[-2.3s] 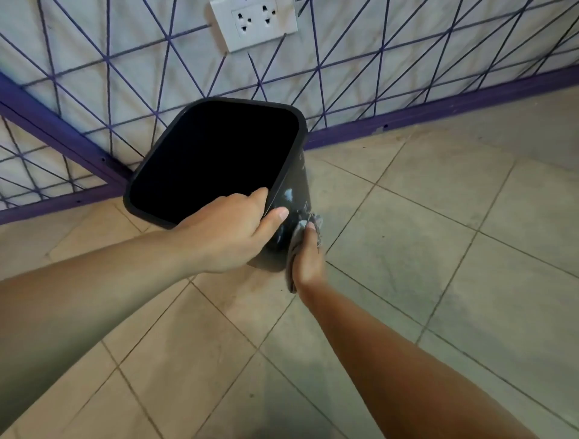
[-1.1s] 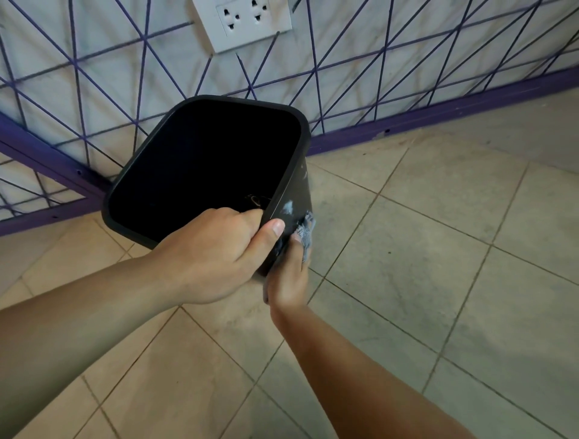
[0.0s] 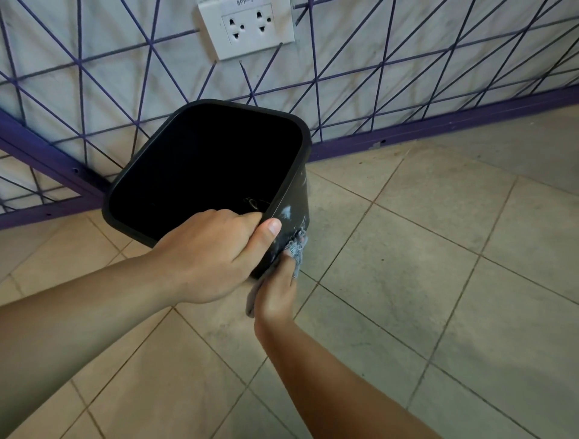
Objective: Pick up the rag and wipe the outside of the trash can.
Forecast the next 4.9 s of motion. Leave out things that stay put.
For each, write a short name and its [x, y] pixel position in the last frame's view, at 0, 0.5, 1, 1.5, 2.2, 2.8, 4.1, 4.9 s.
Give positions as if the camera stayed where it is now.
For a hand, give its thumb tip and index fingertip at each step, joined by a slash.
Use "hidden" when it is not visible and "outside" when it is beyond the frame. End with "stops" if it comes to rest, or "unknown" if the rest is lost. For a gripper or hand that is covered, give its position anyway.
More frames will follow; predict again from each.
black plastic trash can: [217, 184] [216, 183] [216, 180] [214, 178] [214, 177] [212, 177] [210, 173] [207, 173]
blue-gray rag: [295, 250] [295, 248] [302, 243] [297, 239] [299, 238] [298, 235] [294, 206] [295, 186]
left hand: [278, 218]/[244, 253] [277, 216]/[246, 252] [277, 213]/[248, 247] [275, 208]/[244, 243] [275, 207]/[246, 243] [273, 204]/[245, 245] [272, 192]/[263, 234] [272, 188]/[270, 228]
right hand: [270, 243]/[259, 257] [269, 241]/[260, 256] [291, 237]/[278, 241] [275, 233]/[270, 245] [288, 231]/[285, 228] [285, 225]/[275, 234] [279, 199]/[283, 179] [276, 177]/[279, 159]

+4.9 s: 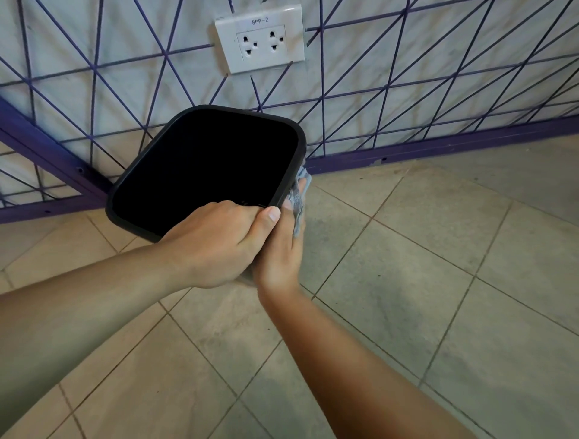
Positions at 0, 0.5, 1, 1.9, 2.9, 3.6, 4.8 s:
blue-gray rag: [298, 199] [306, 191] [294, 212] [294, 210] [305, 193] [298, 201] [301, 194]
left hand: [277, 202]/[272, 240] [278, 198]/[265, 241] [277, 200]/[263, 246] [277, 202]/[256, 240] [275, 199]/[251, 238] stops
right hand: [280, 190]/[283, 172] [298, 185]/[307, 168] [287, 210]/[301, 181] [284, 207]/[296, 181] [297, 188]/[306, 170] [287, 198]/[297, 172] [290, 193]/[300, 167]

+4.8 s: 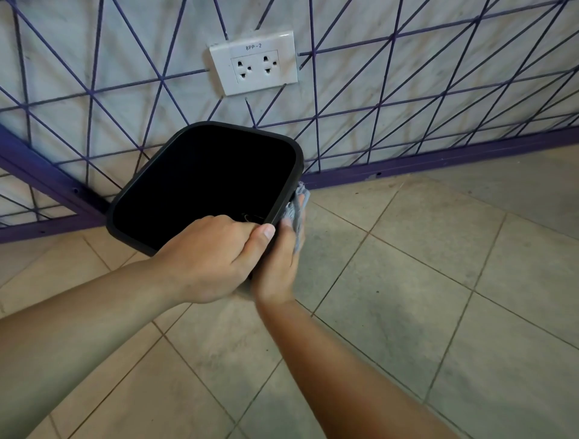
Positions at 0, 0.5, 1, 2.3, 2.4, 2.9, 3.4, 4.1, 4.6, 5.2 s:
black plastic trash can: [213, 197] [215, 195] [213, 196] [217, 207] [218, 208] [216, 201] stops
blue-gray rag: [297, 213] [298, 218] [288, 225] [323, 256] [324, 260] [309, 212] [312, 202] [322, 196] [308, 185] [302, 184]
left hand: [270, 217]/[249, 260] [274, 219]/[250, 257] [272, 222]/[253, 260] [259, 245]/[240, 254] [276, 236]/[259, 246] [273, 222]/[278, 233] [276, 219]/[267, 243] [273, 218]/[262, 232] [274, 218]/[261, 233] [274, 220]/[260, 241]
right hand: [286, 213]/[296, 185] [290, 215]/[297, 191] [275, 224]/[291, 189] [312, 260]/[325, 235] [312, 260]/[328, 237] [302, 205]/[282, 192] [305, 195]/[285, 187] [305, 172]/[283, 183] [303, 175]/[283, 184] [301, 175]/[283, 184]

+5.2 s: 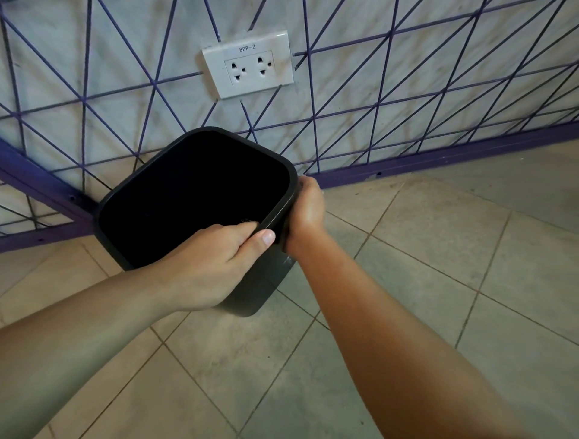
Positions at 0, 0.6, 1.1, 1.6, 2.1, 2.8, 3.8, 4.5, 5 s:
blue-gray rag: [300, 187] [295, 220] [309, 211] [305, 207] [301, 241] [302, 240] [303, 239] [302, 230] [306, 245]
left hand: [271, 227]/[258, 247] [273, 223]/[254, 258] [272, 226]/[261, 252] [271, 224]/[266, 250] [274, 224]/[258, 261] [274, 231]/[259, 248] [274, 231]/[257, 252] [275, 230]/[244, 260] [277, 232]/[258, 253]
right hand: [299, 178]/[281, 188] [308, 208]/[290, 201] [303, 197]/[275, 191] [299, 199]/[280, 182] [298, 233]/[298, 215] [302, 238]/[286, 230] [301, 236]/[284, 231] [291, 230]/[289, 219] [304, 242]/[293, 239]

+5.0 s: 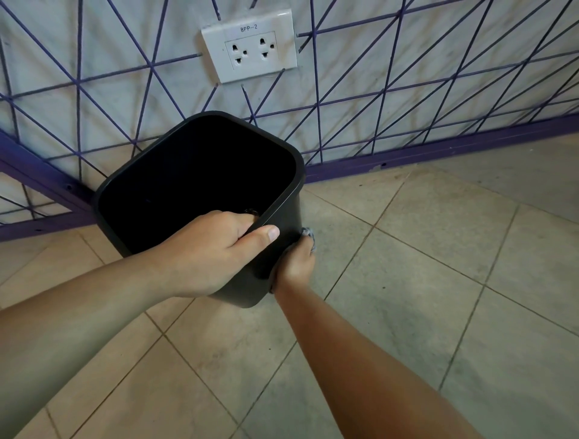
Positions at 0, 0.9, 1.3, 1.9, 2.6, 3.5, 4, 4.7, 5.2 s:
black plastic trash can: [208, 198] [208, 197] [207, 197] [208, 198] [211, 204] [208, 229] [218, 217] [217, 205] [215, 207]
blue-gray rag: [308, 237] [306, 233] [305, 231] [302, 233] [312, 266] [348, 291] [298, 258] [305, 246] [301, 250]
left hand: [279, 222]/[259, 244] [278, 224]/[247, 250] [278, 225]/[265, 242] [278, 226]/[257, 248] [272, 232]/[253, 252] [279, 297]/[251, 282] [296, 240]/[258, 280] [295, 240]/[254, 273] [292, 236]/[255, 275]
right hand: [305, 233]/[295, 231] [302, 228]/[289, 225] [295, 229]/[288, 226] [293, 226]/[284, 229] [314, 257]/[296, 272] [357, 270]/[334, 298] [302, 240]/[287, 243] [301, 240]/[285, 244] [294, 248]/[286, 251]

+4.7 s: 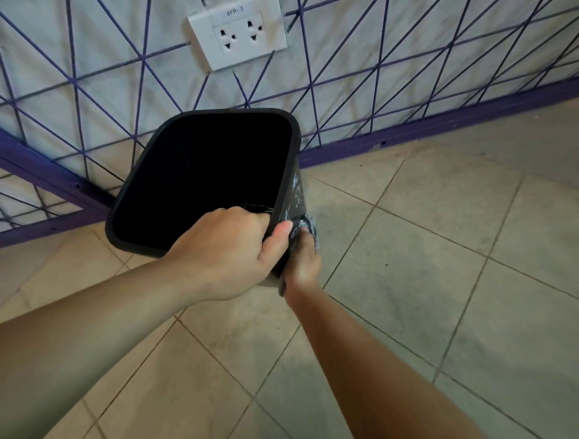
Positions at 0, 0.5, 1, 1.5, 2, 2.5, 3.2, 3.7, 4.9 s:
black plastic trash can: [214, 191] [211, 192] [212, 191] [212, 188] [214, 188] [212, 189] [211, 182] [208, 178] [207, 175]
blue-gray rag: [307, 229] [303, 233] [305, 229] [308, 229] [302, 242] [298, 248] [303, 222] [303, 204] [305, 191]
left hand: [291, 220]/[254, 254] [287, 216]/[255, 256] [286, 210]/[255, 257] [287, 214]/[249, 253] [285, 215]/[247, 254] [282, 216]/[245, 253] [275, 200]/[243, 251] [276, 195]/[268, 249] [277, 186]/[269, 239]
right hand: [302, 223]/[288, 228] [296, 231]/[289, 235] [298, 231]/[285, 240] [299, 226]/[284, 235] [292, 239]/[286, 237] [281, 245]/[278, 260] [290, 213]/[277, 217] [282, 202]/[266, 205] [286, 184]/[273, 185]

